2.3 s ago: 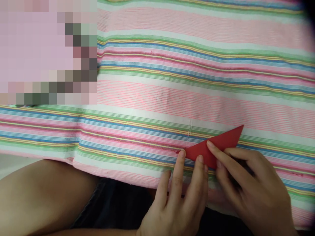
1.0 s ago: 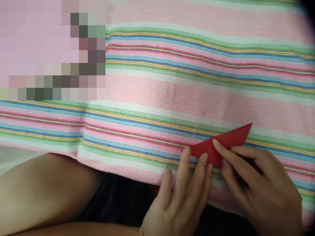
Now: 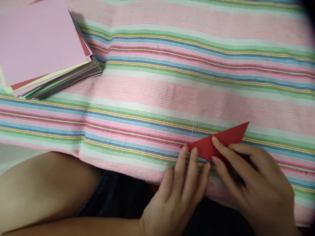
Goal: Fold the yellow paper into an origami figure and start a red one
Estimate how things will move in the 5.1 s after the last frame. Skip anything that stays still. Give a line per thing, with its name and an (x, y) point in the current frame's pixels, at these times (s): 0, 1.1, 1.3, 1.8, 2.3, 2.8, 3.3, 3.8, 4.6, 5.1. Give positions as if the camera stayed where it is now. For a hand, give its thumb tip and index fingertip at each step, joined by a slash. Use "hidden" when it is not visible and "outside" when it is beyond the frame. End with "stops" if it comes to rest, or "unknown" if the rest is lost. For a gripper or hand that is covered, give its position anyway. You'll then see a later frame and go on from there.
left hand: (195, 185)/(209, 163) (196, 187)/(192, 152) (198, 187)/(191, 152) (200, 193)/(185, 152) (202, 192)/(186, 150) (196, 186)/(181, 152) (197, 181)/(180, 149) (181, 166)/(187, 158) (191, 148)/(193, 145) (190, 147)/(193, 145)
right hand: (218, 160)/(217, 139) (212, 155)/(213, 138) (212, 155)/(213, 138) (211, 154)/(214, 138) (211, 155)/(214, 139) (211, 154)/(214, 138) (211, 155)/(214, 139) (210, 154)/(213, 138) (211, 155)/(209, 139) (211, 153)/(207, 137)

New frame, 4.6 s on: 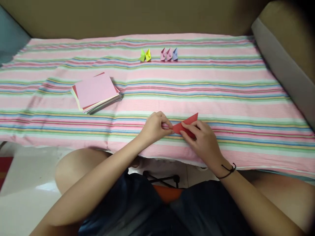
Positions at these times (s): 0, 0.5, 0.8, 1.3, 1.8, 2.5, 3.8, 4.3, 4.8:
left hand: (172, 131)/(173, 129) (171, 130)/(173, 129) (176, 131)/(172, 131) (166, 129)/(171, 126) (182, 146)/(179, 134) (177, 144)/(175, 133) (186, 152)/(194, 136) stops
right hand: (183, 131)/(181, 125) (182, 131)/(181, 124) (182, 131)/(181, 124) (182, 130)/(181, 123) (181, 131)/(180, 124) (191, 127)/(181, 124) stops

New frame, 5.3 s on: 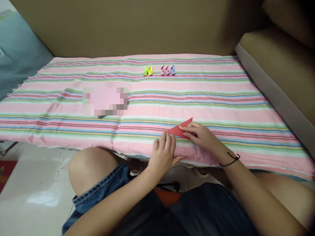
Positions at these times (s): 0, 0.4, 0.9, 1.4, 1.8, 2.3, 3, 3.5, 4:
red origami paper: (181, 129) (180, 128) (182, 125) (186, 131) (193, 166) (195, 193) (169, 100) (163, 119) (171, 115)
left hand: (183, 155)/(174, 136) (165, 140)/(161, 134) (172, 134)/(176, 122) (189, 116)/(183, 118) (188, 134)/(184, 136) (146, 170)/(155, 176) (151, 91)/(157, 100) (163, 107)/(160, 115) (160, 109)/(155, 116)
right hand: (185, 132)/(178, 127) (181, 136)/(178, 128) (183, 134)/(181, 131) (197, 120)/(192, 126) (206, 140)/(198, 150) (212, 184)/(197, 188) (204, 68)/(196, 84) (165, 105)/(166, 112) (175, 98)/(179, 106)

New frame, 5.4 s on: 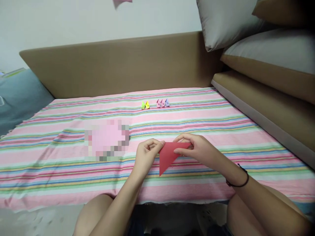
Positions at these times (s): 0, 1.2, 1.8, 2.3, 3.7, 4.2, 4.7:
red origami paper: (170, 153) (171, 147) (175, 143) (172, 146) (170, 159) stops
left hand: (166, 142)/(164, 149) (167, 145)/(168, 143) (169, 142)/(163, 136) (170, 148)/(170, 133) (171, 147)/(168, 145) (169, 144)/(170, 143) (171, 145)/(170, 147)
right hand: (175, 151)/(174, 145) (174, 148)/(173, 131) (175, 148)/(174, 145) (175, 146)/(173, 148) (175, 156)/(170, 146) (172, 152)/(171, 153) (174, 147)/(174, 150)

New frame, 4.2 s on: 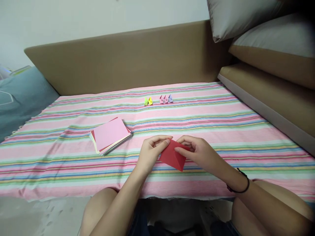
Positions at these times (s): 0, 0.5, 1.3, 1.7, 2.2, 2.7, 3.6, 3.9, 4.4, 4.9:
red origami paper: (174, 155) (176, 154) (178, 158) (175, 157) (176, 159) (175, 154) (170, 145) (177, 139) (174, 148) (174, 149)
left hand: (172, 140)/(173, 139) (174, 141)/(174, 143) (175, 141)/(175, 145) (175, 142)/(175, 144) (171, 140)/(172, 145) (170, 139)/(168, 145) (167, 136)/(164, 141) (178, 145)/(177, 141) (172, 140)/(170, 147) (168, 135)/(168, 144)
right hand: (176, 148)/(174, 149) (178, 143)/(178, 146) (178, 142)/(178, 145) (175, 147)/(175, 148) (175, 149)/(174, 150) (179, 142)/(178, 149) (175, 149)/(178, 157) (179, 145)/(181, 153) (177, 154)/(181, 162) (177, 155)/(181, 162)

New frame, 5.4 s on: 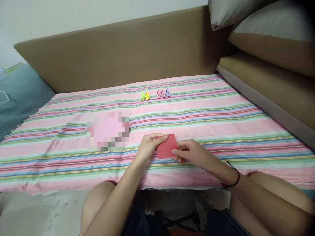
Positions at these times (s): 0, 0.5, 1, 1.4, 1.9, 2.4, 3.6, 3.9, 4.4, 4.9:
red origami paper: (167, 147) (168, 155) (170, 145) (172, 152) stops
left hand: (169, 136)/(167, 138) (171, 141)/(169, 144) (174, 146)/(171, 145) (171, 154)/(169, 136) (172, 168)/(170, 152) (167, 154)/(168, 158) (197, 190)/(178, 157) (198, 190)/(178, 157) (197, 188)/(178, 156) (196, 185)/(177, 156)
right hand: (171, 153)/(177, 157) (173, 159)/(177, 163) (178, 144)/(180, 143) (180, 159)/(173, 153) (179, 154)/(175, 155) (177, 151)/(177, 154) (176, 147)/(177, 149) stops

